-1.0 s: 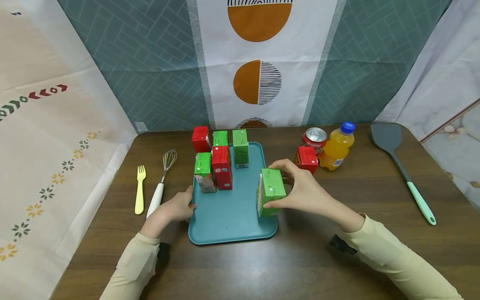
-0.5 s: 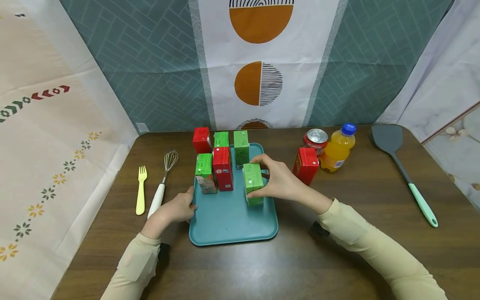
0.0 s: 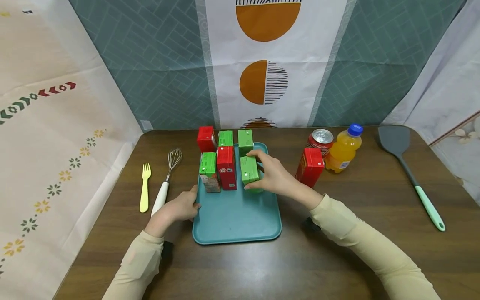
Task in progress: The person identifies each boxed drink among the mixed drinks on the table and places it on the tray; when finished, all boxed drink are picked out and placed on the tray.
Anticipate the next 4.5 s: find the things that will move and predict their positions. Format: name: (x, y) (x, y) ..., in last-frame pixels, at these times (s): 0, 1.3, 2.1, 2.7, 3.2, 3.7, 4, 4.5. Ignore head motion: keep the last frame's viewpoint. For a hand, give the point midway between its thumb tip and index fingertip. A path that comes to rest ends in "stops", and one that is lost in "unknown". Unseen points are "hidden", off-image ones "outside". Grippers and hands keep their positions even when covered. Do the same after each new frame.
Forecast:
red drink carton: (310, 167) (310, 167) (310, 167) (309, 169) (309, 169) (302, 178) (284, 183) (245, 196)
right hand: (244, 170) (244, 164) (293, 176) (307, 159) (306, 162) (299, 171) (282, 178) (239, 192)

